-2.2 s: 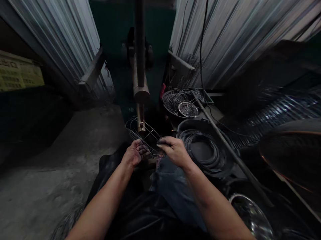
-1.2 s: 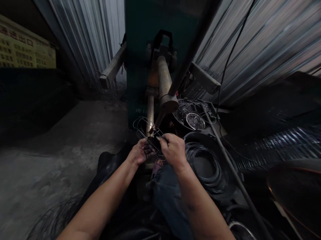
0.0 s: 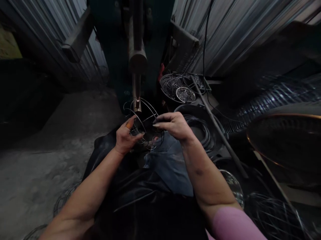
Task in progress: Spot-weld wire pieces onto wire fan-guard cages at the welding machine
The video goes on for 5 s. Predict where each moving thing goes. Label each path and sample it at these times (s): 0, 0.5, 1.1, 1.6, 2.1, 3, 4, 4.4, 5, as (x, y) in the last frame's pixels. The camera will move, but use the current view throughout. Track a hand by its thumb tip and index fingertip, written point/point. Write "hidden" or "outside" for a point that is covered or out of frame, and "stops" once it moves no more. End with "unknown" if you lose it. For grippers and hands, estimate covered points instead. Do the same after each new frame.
round wire fan-guard cage: (144, 125) (141, 120) (136, 112) (140, 112) (139, 112) (132, 114) (136, 113) stops
left hand: (144, 134)/(138, 117) (142, 132)/(136, 117) (140, 122)/(130, 109) (141, 121)/(132, 109) (141, 122)/(131, 110) (134, 120)/(123, 112) (134, 117)/(128, 113) (129, 115)/(127, 116) (129, 115)/(130, 118)
right hand: (155, 126)/(154, 125) (152, 124)/(151, 124) (142, 109)/(140, 111) (143, 111)/(143, 110) (145, 106)/(143, 104) (149, 117)/(150, 113) (148, 107)/(149, 105) (149, 109)/(149, 109) (144, 105)/(146, 106)

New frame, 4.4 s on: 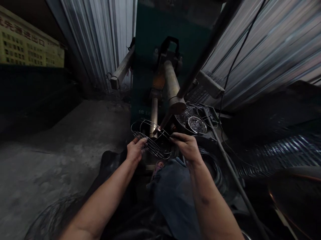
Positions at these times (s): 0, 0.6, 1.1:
left hand: (147, 138)/(143, 137) (148, 138)/(145, 140) (148, 144)/(144, 145)
right hand: (171, 139)/(169, 138) (168, 134)/(168, 135) (166, 156)/(162, 149)

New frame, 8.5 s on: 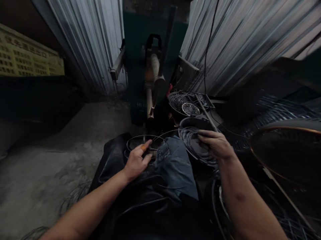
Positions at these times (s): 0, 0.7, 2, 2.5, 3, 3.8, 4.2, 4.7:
round wire fan-guard cage: (145, 148) (147, 141) (151, 117) (151, 115) (151, 114) (154, 119) (154, 118) (151, 118)
thin wire ring: (182, 152) (160, 139) (151, 111) (150, 109) (150, 109) (154, 114) hidden hidden
left hand: (152, 154)/(151, 141) (135, 144)/(137, 129) (141, 120)/(145, 115) (142, 118)/(144, 112) (142, 117)/(145, 111) (158, 129)/(148, 120) (158, 127)/(148, 120) (155, 125)/(146, 118)
right hand: (198, 137)/(196, 133) (159, 121)/(155, 123) (162, 112)/(162, 113) (160, 109)/(160, 111) (160, 109)/(160, 111) (168, 119)/(170, 119) (162, 116)/(160, 118) (157, 114)/(156, 116)

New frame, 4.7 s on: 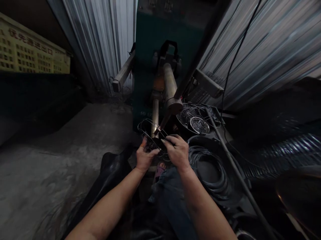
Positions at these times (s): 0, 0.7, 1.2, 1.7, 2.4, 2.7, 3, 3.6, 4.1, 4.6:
left hand: (159, 149)/(149, 136) (162, 151)/(154, 139) (157, 146)/(153, 141) (156, 141)/(154, 139) (147, 136)/(150, 141) (148, 131)/(150, 138) (150, 147)/(145, 139) (158, 153)/(151, 136) (158, 149)/(150, 132) (155, 149)/(145, 133)
right hand: (164, 139)/(163, 141) (168, 141)/(165, 141) (172, 150)/(167, 151) (168, 140)/(164, 142) (170, 146)/(166, 147) (168, 139)/(165, 141) (173, 151)/(173, 148) (170, 144)/(167, 146) (167, 137)/(163, 138) (172, 155)/(169, 154)

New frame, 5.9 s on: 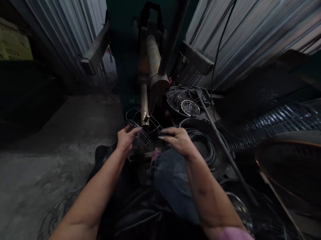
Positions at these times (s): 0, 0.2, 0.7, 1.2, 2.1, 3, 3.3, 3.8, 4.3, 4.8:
round wire fan-guard cage: (144, 129) (144, 131) (144, 129) (144, 127) (151, 135) (142, 128) (143, 127) (142, 128) (140, 125) (145, 125)
left hand: (141, 128)/(138, 127) (139, 128)/(137, 128) (139, 128)/(137, 128) (138, 126)/(136, 126) (150, 148)/(153, 137) (143, 141)/(136, 126) (143, 140)/(138, 128) (144, 142)/(139, 128) (141, 140)/(141, 130) (145, 139)/(148, 130)
right hand: (160, 138)/(159, 138) (156, 135)/(155, 135) (155, 132)/(154, 133) (153, 124)/(151, 127) (159, 138)/(160, 135) (156, 125)/(157, 121) (155, 124)/(155, 122) (149, 131)/(150, 127) (153, 133)/(154, 122) (160, 135)/(161, 125)

